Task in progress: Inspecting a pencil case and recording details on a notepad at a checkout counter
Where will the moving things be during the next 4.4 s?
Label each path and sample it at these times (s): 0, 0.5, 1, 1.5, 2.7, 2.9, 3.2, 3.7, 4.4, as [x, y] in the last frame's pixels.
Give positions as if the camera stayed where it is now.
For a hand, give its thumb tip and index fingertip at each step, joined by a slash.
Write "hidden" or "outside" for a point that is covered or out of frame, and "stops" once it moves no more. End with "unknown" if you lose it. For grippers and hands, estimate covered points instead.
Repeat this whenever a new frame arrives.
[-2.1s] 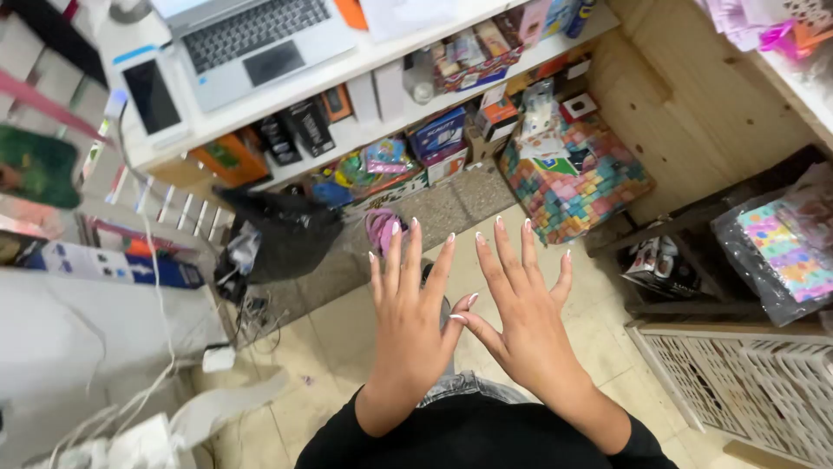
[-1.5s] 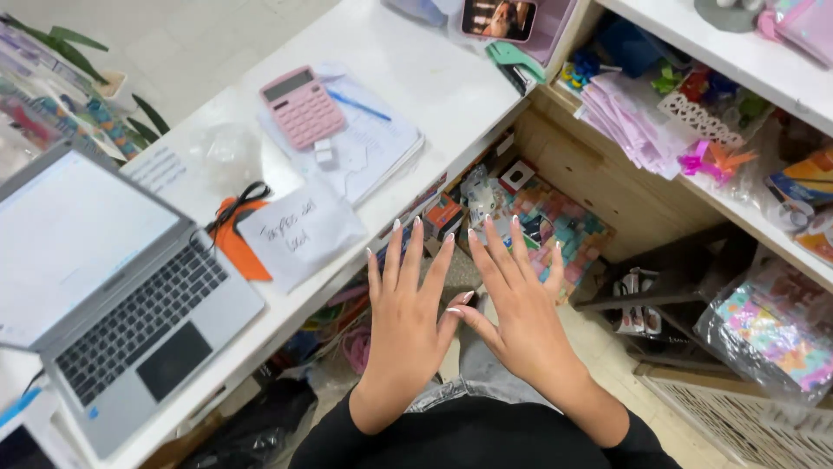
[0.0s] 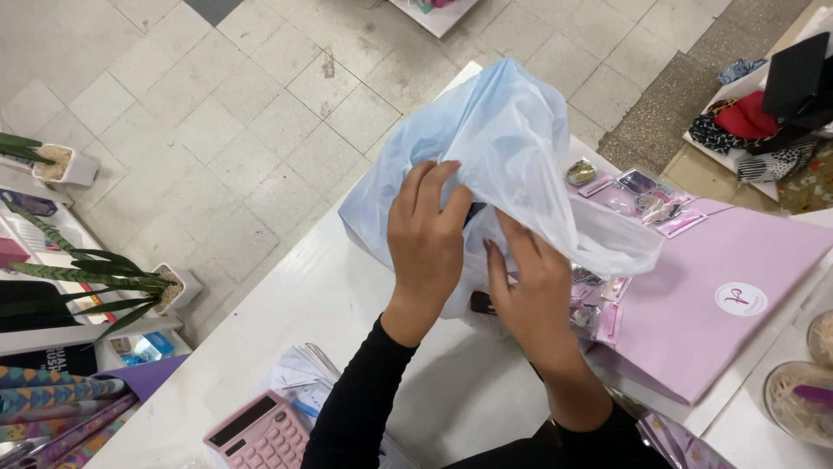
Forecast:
translucent white plastic bag: [501, 176] [479, 164] [473, 154] [469, 160] [486, 159] stops
blue zippered pencil case: hidden [449, 187] [449, 187] [449, 187] [479, 200] [473, 196] [467, 198] [472, 208] [452, 332]
left hand: [449, 188]/[459, 202] [433, 164]/[435, 149] [432, 184]/[423, 175] [434, 210]/[407, 178] [466, 209]/[471, 182] [424, 202]/[455, 165] [421, 210]/[446, 206] [407, 226]/[438, 165] [420, 406]/[410, 399]
right hand: [490, 235]/[495, 194] [491, 213]/[516, 159] [474, 209]/[491, 146] [517, 182]/[509, 143] [487, 212]/[495, 216] [470, 241]/[467, 211] [472, 219]/[475, 238] [519, 218]/[509, 232] [446, 464]/[470, 403]

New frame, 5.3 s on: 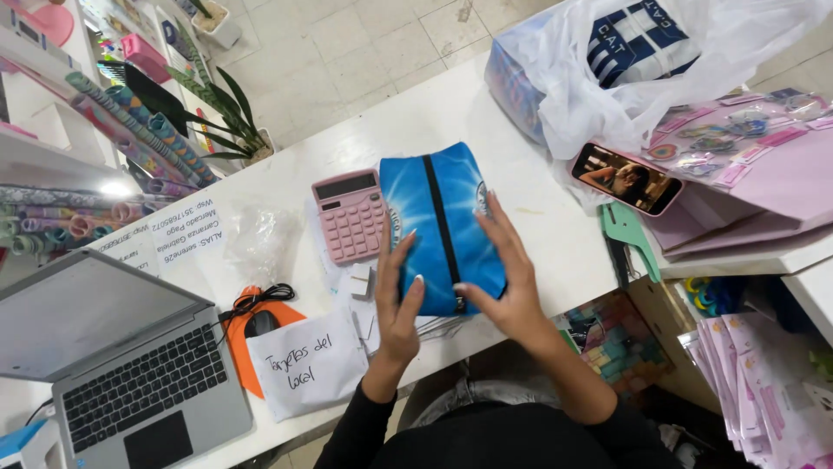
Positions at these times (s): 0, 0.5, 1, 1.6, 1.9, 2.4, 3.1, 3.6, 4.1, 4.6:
blue zippered pencil case: [439, 229] [455, 189] [462, 176] [462, 186] stops
rubber-banded bundle of white tags: [361, 280] [361, 280] [361, 280] [361, 280] [361, 280] [366, 285] [375, 295] [412, 287] [421, 272] [395, 286]
left hand: [418, 278]/[412, 229] [439, 222]/[424, 188] [448, 238]/[438, 201] [366, 303]/[340, 278] [352, 318]/[321, 296] [357, 311]/[341, 291] [362, 320]/[352, 295] [400, 305]/[393, 285] [414, 289]/[406, 271] [386, 305]/[381, 285]
right hand: [452, 283]/[476, 210] [478, 195]/[476, 169] [443, 220]/[437, 186] [373, 294]/[350, 273] [360, 307]/[337, 286] [358, 306]/[336, 294] [367, 318]/[354, 288] [409, 302]/[397, 272] [422, 288]/[405, 250] [397, 302]/[380, 262]

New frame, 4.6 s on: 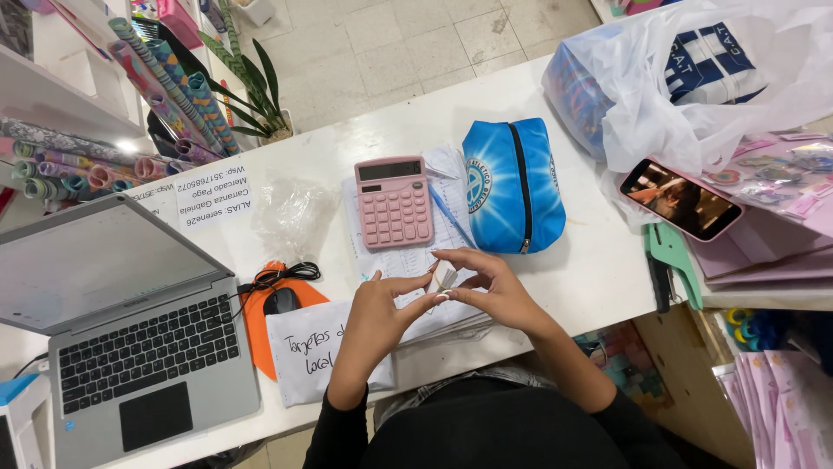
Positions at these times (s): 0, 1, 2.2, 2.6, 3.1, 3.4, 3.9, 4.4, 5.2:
rubber-banded bundle of white tags: [442, 276] [461, 276] [459, 274] [468, 261] [457, 264] [412, 285] [383, 267] stops
single small white tag: hidden hidden hidden [446, 273] [409, 247] [421, 250] [430, 258] [452, 273] [437, 275]
left hand: [444, 293]/[437, 272] [450, 291]/[453, 271] [438, 275]/[442, 275] [437, 276]/[439, 277] [387, 252]/[390, 253] [404, 253]/[399, 247] [421, 257]/[410, 251] [392, 268]/[378, 254] [425, 284]/[431, 270]
right hand: [448, 293]/[435, 249] [458, 275]/[452, 246] [446, 275]/[453, 259] [458, 260]/[462, 240] [446, 273]/[455, 253] [404, 300]/[406, 267] [429, 265]/[441, 247] [448, 270]/[445, 270] [435, 282]/[430, 278]

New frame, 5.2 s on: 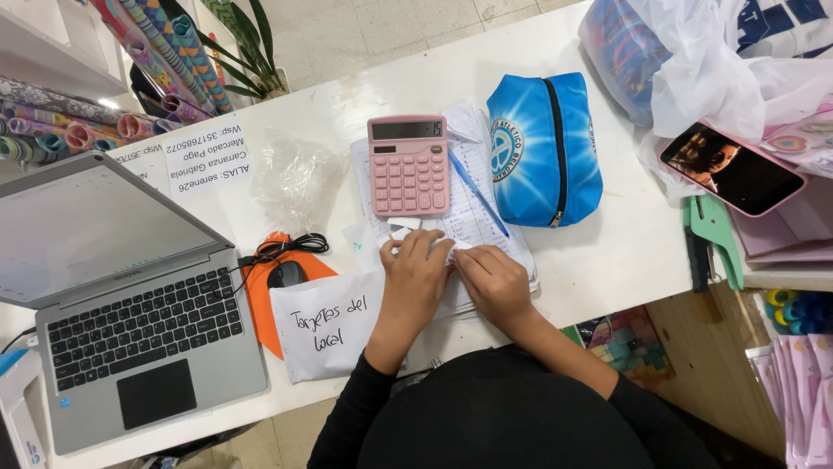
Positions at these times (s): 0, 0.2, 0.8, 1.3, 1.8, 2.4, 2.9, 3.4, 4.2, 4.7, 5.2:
blue ballpoint pen: [478, 193] [478, 193] [482, 189] [520, 236] [509, 238] [501, 255] [506, 253] [508, 223] [493, 226] stops
left hand: [444, 261]/[452, 245] [447, 262]/[459, 241] [448, 279]/[455, 254] [446, 277]/[451, 251] [447, 275]/[455, 250] stops
right hand: [457, 259]/[452, 254] [456, 263]/[455, 253] [491, 233]/[498, 232] [474, 236]/[469, 231] [478, 222]/[471, 214] [484, 227]/[478, 220] [487, 228]/[479, 223] [471, 232]/[464, 234] [456, 238]/[455, 240] stops

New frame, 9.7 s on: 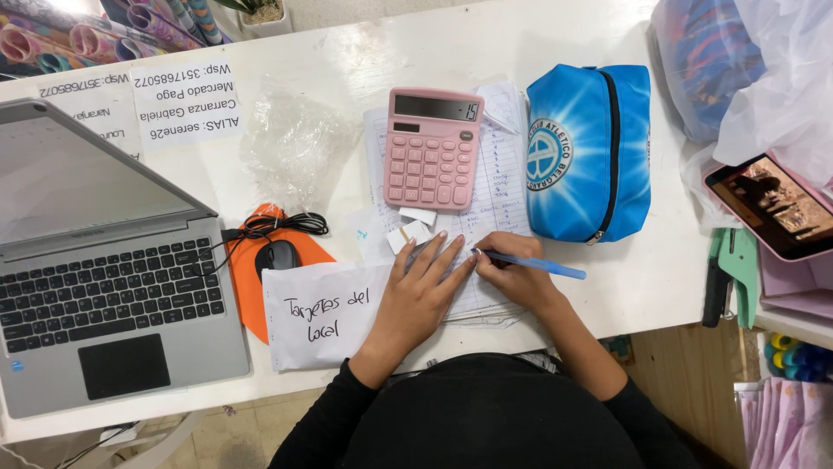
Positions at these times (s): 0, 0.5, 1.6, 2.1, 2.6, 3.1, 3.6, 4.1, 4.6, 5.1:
right hand: [476, 248]/[474, 252] [476, 248]/[475, 251] [476, 245]/[478, 247] [478, 242]/[479, 247] [482, 238]/[482, 236] stops

